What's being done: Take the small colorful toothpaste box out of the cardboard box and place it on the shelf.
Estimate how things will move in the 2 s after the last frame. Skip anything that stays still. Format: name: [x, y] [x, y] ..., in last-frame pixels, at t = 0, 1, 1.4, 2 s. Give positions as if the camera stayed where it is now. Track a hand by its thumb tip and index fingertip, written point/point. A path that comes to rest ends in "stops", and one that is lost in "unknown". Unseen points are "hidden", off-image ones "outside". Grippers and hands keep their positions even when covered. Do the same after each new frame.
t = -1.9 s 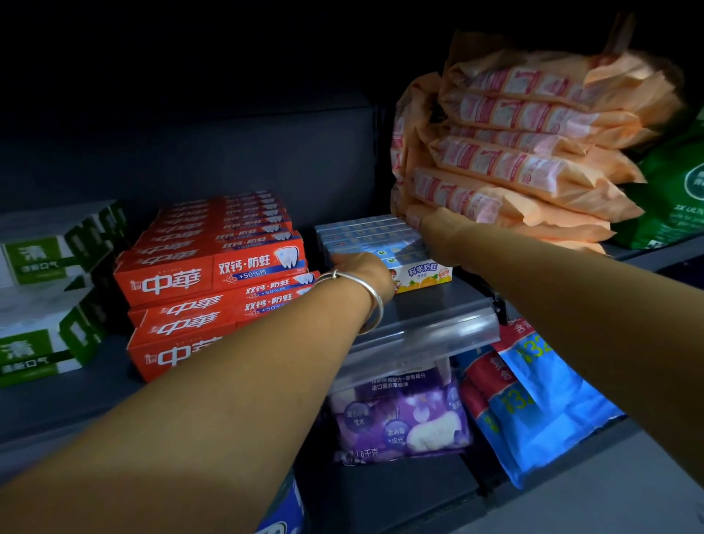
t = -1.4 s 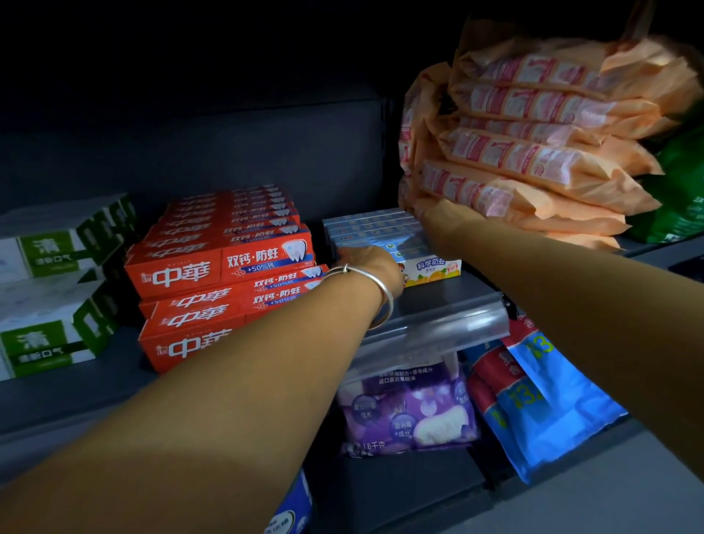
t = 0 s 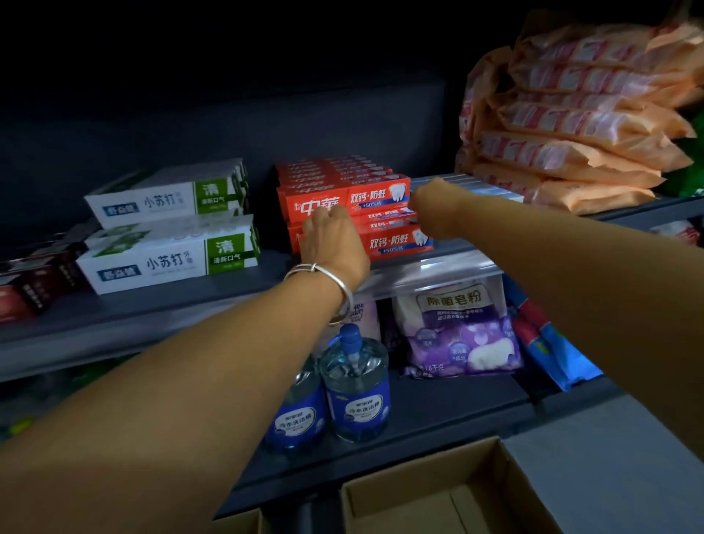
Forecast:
left hand: [353, 249]/[341, 216] [308, 247]/[304, 246] unknown
right hand: [417, 224]/[415, 205] [396, 211]/[398, 191] unknown

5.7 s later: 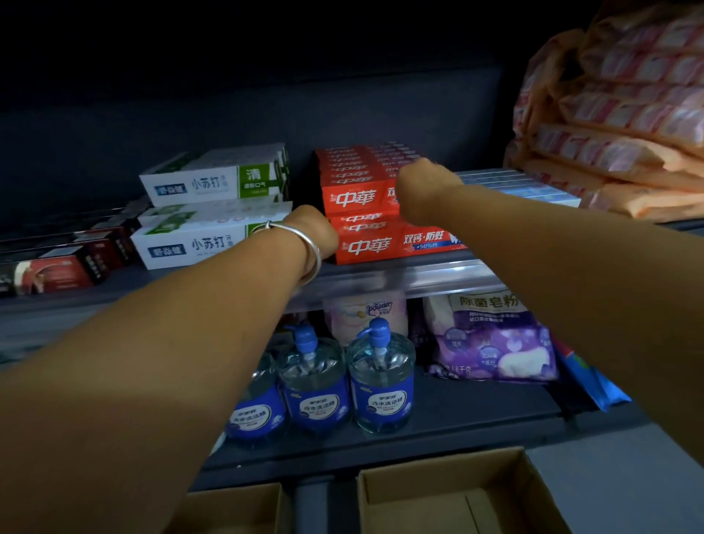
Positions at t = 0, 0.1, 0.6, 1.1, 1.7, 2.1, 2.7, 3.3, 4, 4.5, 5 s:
left hand: [323, 236]/[318, 234] [309, 244]/[311, 234] [247, 249]/[249, 239] [207, 234]/[219, 226] [144, 242]/[134, 214] [128, 243]/[141, 235] [126, 264]/[142, 247] [132, 254]/[142, 248] [134, 256]/[151, 246] unknown
right hand: [408, 200]/[404, 190] [390, 206]/[386, 199] [307, 222]/[307, 224] [292, 204]/[299, 207] [276, 204]/[284, 199] [277, 204]/[285, 198] [273, 207]/[279, 200] [270, 204]/[277, 196] [266, 203]/[277, 200] unknown

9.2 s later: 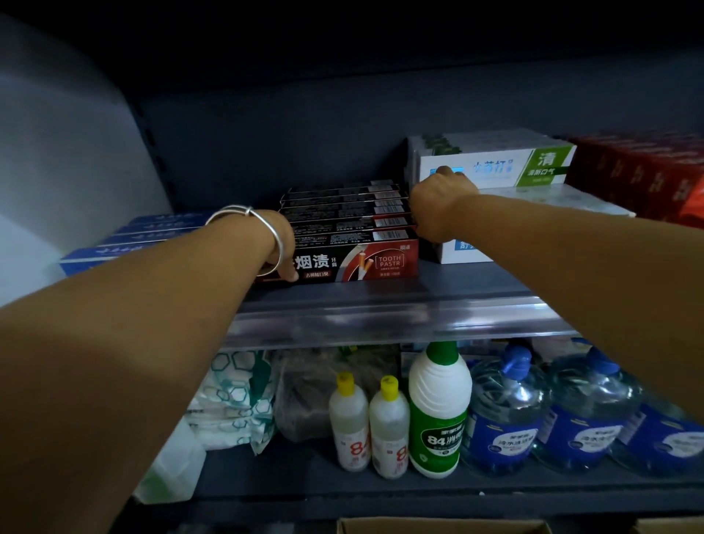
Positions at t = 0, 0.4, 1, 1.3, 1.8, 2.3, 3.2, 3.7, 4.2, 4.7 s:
row of blue and green toothpaste boxes: [134, 240] [134, 240] [134, 240] [134, 240] [134, 240] [134, 240] [134, 240] [134, 240] [134, 240] [209, 250]
left hand: [299, 279]/[275, 258] [307, 276]/[283, 252] [283, 282]/[276, 261] [285, 285]/[274, 262] [286, 285]/[278, 261] [287, 285]/[277, 265] [202, 259]/[210, 238] [142, 266]/[142, 249] [119, 269]/[106, 228] [120, 283]/[112, 257]
right hand: [419, 215]/[422, 202] [417, 215]/[415, 205] [416, 211]/[411, 201] [418, 212]/[413, 200] [418, 210]/[417, 202] [414, 206]/[412, 198] [295, 223]/[297, 225] [231, 240]/[234, 222] [238, 232]/[239, 226] [247, 226]/[236, 228]

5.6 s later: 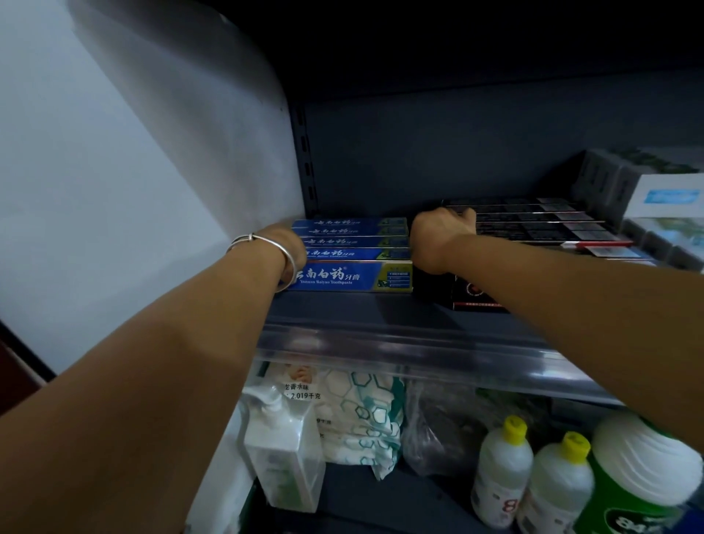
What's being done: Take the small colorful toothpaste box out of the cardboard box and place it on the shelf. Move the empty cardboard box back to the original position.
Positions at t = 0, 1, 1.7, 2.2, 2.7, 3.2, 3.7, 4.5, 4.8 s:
left hand: [293, 271]/[282, 260] [314, 267]/[303, 247] [574, 339]/[544, 279] outside outside outside outside outside outside
right hand: [423, 245]/[426, 248] [426, 240]/[420, 237] [649, 329]/[627, 291] outside outside outside outside outside unknown

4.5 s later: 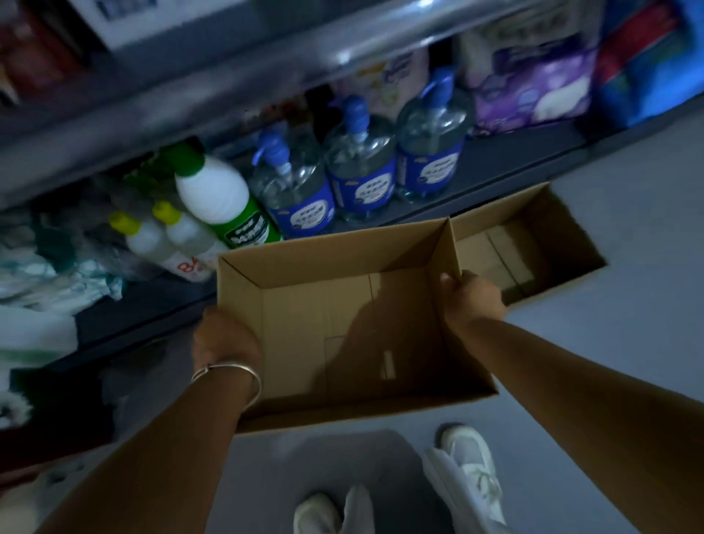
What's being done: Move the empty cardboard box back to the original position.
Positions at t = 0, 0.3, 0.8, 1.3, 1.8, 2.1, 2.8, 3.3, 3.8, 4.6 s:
open brown cardboard box: [350, 327] [439, 288] outside outside outside outside outside outside outside outside
left hand: [224, 321]/[218, 322] [300, 225]/[292, 224] outside outside unknown
right hand: [446, 269]/[449, 283] [664, 216]/[641, 238] outside unknown

